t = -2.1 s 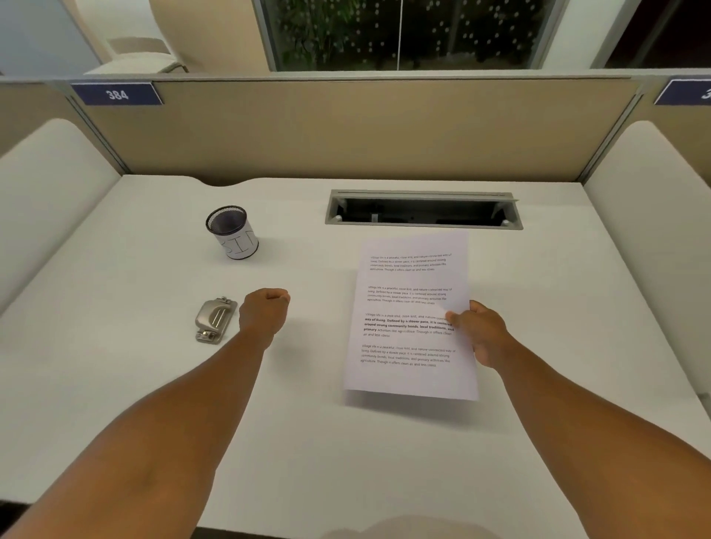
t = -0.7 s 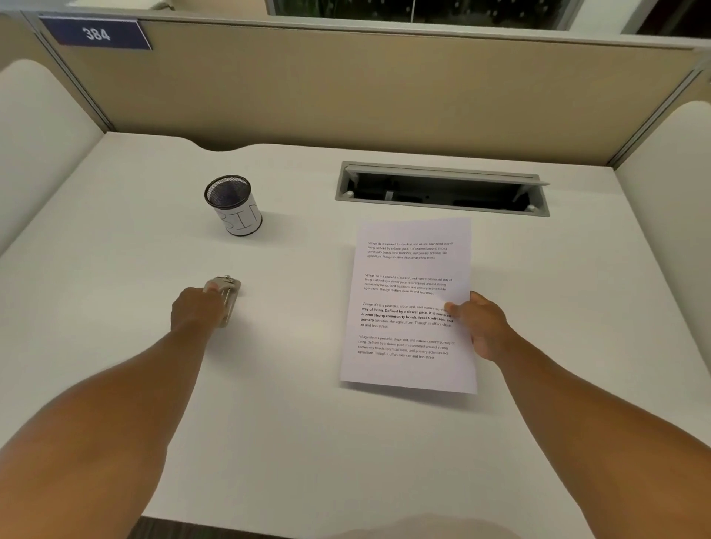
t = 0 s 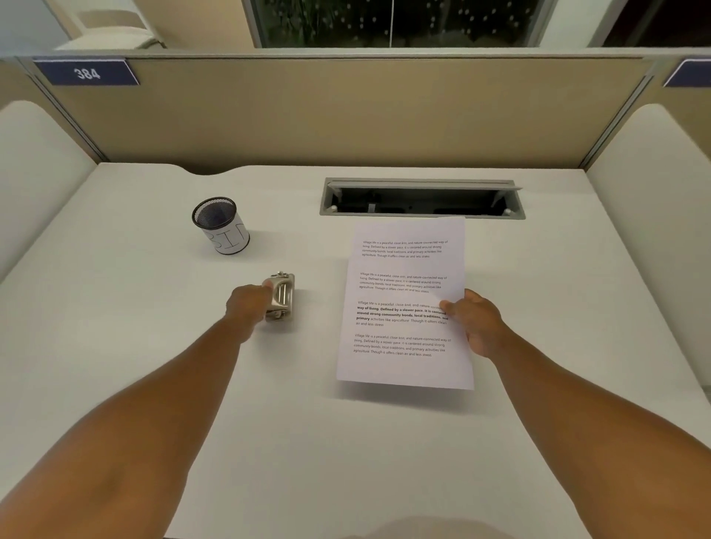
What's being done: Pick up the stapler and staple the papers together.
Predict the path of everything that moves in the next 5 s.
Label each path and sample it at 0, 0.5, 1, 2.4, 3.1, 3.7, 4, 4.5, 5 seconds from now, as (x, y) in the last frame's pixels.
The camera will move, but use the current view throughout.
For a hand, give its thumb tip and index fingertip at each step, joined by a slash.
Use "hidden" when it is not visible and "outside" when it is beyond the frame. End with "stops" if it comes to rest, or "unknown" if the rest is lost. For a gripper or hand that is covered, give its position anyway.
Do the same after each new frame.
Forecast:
printed white paper sheets: (407, 301) (422, 295) (425, 294) (424, 299) (430, 316) (429, 322) stops
silver metal hole punch: (278, 296) (340, 290) (358, 285) (366, 296) (374, 311) (375, 317) stops
left hand: (267, 285)/(268, 299) (330, 277)/(330, 286) (349, 274)/(348, 283) (361, 282)/(358, 293) (368, 302)/(363, 311) (370, 308)/(365, 319) (370, 309)/(365, 318) (375, 309)/(365, 312) (373, 312)/(363, 307)
right hand: (441, 306)/(439, 295) (457, 302)/(456, 291) (462, 300)/(461, 289) (459, 304)/(459, 295) (464, 317)/(462, 308) (464, 323)/(461, 315) stops

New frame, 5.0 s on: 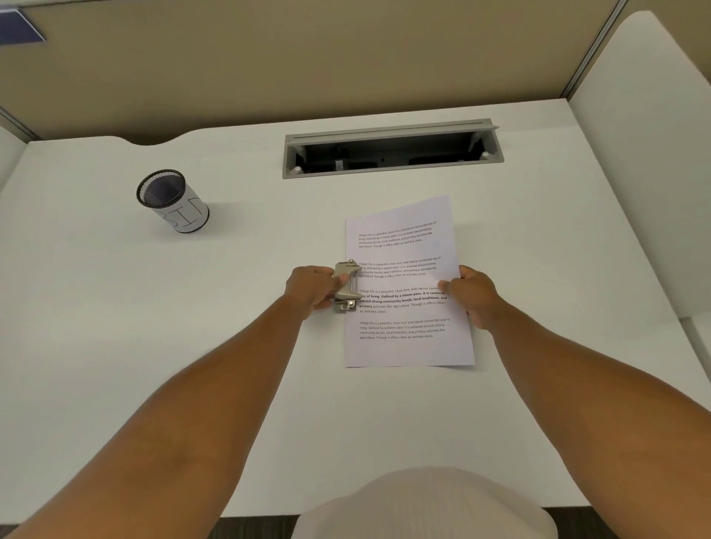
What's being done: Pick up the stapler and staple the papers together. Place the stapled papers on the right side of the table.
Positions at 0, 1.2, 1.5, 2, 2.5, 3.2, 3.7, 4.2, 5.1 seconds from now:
printed white paper sheets: (404, 286) (404, 285) (405, 285) (408, 284) (431, 273) (445, 232) (455, 218) (462, 216) (493, 242)
left hand: (346, 279)/(337, 274) (346, 278)/(338, 278) (346, 280)/(340, 285) (348, 279)/(337, 282) (352, 253)/(331, 251) (379, 203)/(380, 213) (388, 227)/(384, 211) (394, 234)/(389, 220) (426, 225)/(434, 230)
right hand: (441, 285)/(438, 276) (441, 285)/(439, 275) (441, 285)/(438, 275) (443, 282)/(439, 273) (468, 273)/(466, 264) (482, 239)/(483, 226) (490, 228)/(494, 214) (497, 228)/(499, 213) (536, 248)/(535, 234)

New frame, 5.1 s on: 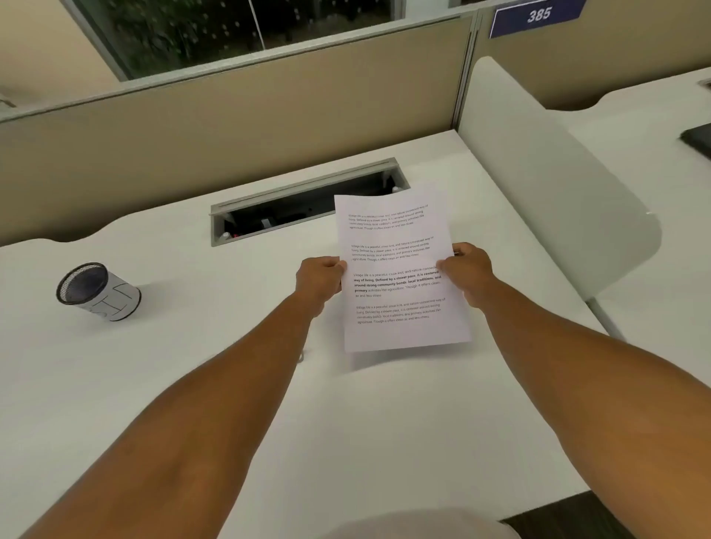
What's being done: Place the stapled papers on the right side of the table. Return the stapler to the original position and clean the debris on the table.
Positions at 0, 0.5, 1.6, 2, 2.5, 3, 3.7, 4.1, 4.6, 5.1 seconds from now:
printed white paper sheets: (399, 270) (433, 263) (465, 241) (464, 241) (463, 241) (464, 239) (476, 234) stops
left hand: (342, 266)/(349, 269) (384, 250)/(390, 250) (427, 239)/(426, 237) (428, 235)/(419, 230) (434, 244)/(419, 224) (435, 242)/(419, 225) (405, 253)/(390, 233) (371, 265)/(355, 242) (318, 288)/(300, 268) (278, 315)/(265, 307)
right hand: (444, 266)/(440, 253) (484, 256)/(476, 246) (519, 224)/(518, 210) (504, 226)/(509, 212) (496, 227)/(498, 219) (493, 226)/(497, 216) (439, 238)/(443, 227) (401, 258)/(405, 241) (356, 282)/(360, 259) (331, 312)/(332, 289)

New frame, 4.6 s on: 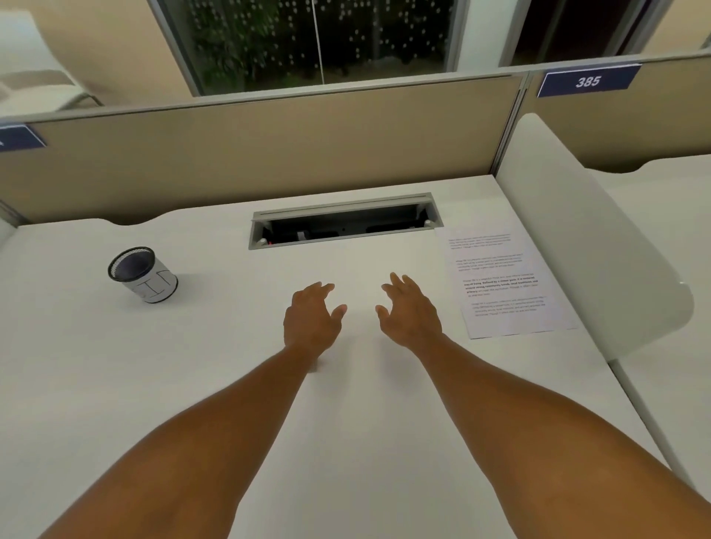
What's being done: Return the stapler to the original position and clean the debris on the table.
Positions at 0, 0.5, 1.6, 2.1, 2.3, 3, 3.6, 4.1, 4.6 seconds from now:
silver metal hole punch: (312, 365) (312, 365) (297, 338) (268, 332) (247, 335) (187, 347) (184, 349) stops
left hand: (342, 303)/(328, 282) (300, 323)/(289, 314) (286, 330)/(291, 343) (255, 324)/(262, 333) (231, 326)/(241, 332) (163, 345)/(174, 344) (158, 343)/(164, 340) (215, 329)/(217, 316) (256, 340)/(253, 322)
right hand: (379, 304)/(386, 283) (350, 329)/(354, 307) (328, 342)/(333, 323) (322, 346)/(327, 324) (322, 344)/(326, 321) (323, 342)/(324, 319) (324, 342)/(324, 320) (323, 337)/(321, 319) (324, 339)/(307, 333)

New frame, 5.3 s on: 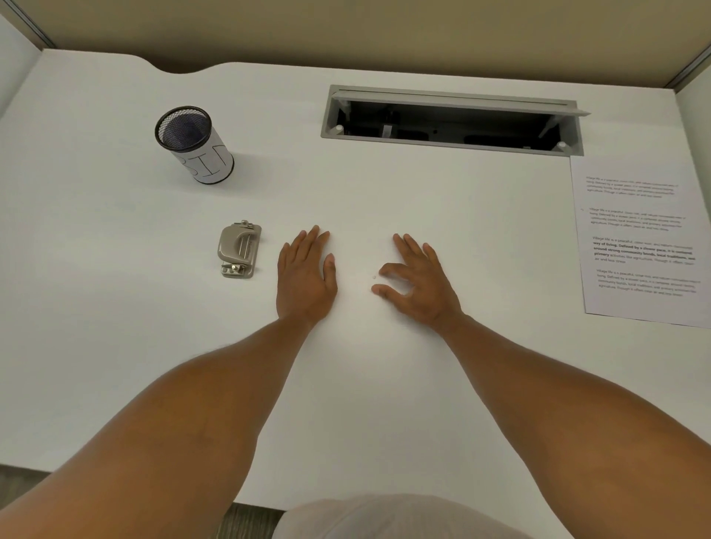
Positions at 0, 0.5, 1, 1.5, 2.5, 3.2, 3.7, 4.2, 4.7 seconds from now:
left hand: (326, 257)/(323, 234) (326, 256)/(323, 234) (326, 257)/(323, 234) (326, 257)/(322, 234) (367, 268)/(366, 256) (377, 264)/(374, 266) (365, 265)/(368, 266) (360, 261)/(361, 260) (373, 269)/(377, 268)
right hand: (375, 285)/(379, 275) (391, 270)/(384, 270) (381, 275)/(375, 273) (372, 278)/(371, 275) (393, 263)/(388, 263) (388, 271)/(386, 273) (413, 260)/(402, 259) (394, 264)/(388, 268) (385, 268)/(382, 267)

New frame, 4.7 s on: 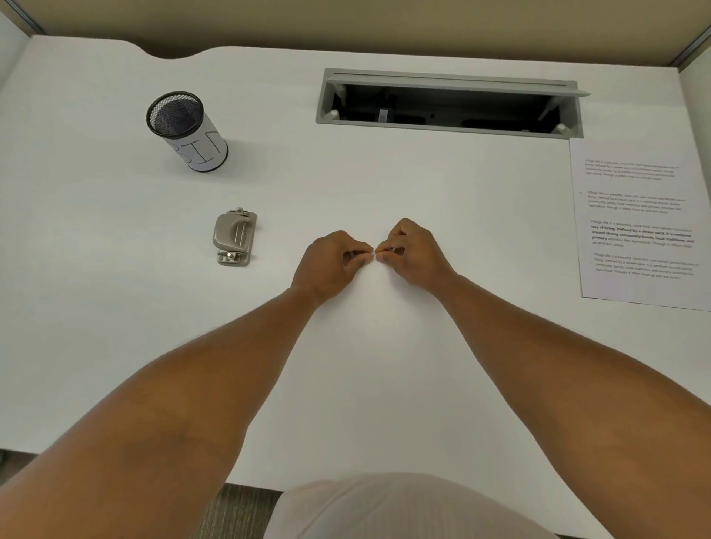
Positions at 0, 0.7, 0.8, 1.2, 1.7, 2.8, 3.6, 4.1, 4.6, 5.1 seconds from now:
left hand: (369, 255)/(373, 254) (372, 255)/(371, 259) (370, 254)/(370, 259) (361, 248)/(366, 253) (371, 248)/(372, 250) (357, 245)/(359, 248) (328, 235)/(341, 232) (271, 151)/(277, 157) (147, 92)/(151, 96) (165, 107)/(167, 116)
right hand: (381, 254)/(378, 253) (384, 250)/(381, 257) (385, 249)/(382, 258) (395, 243)/(389, 249) (389, 245)/(386, 249) (393, 237)/(397, 242) (402, 235)/(401, 222) (327, 171)/(323, 163) (193, 98)/(181, 95) (182, 102)/(176, 100)

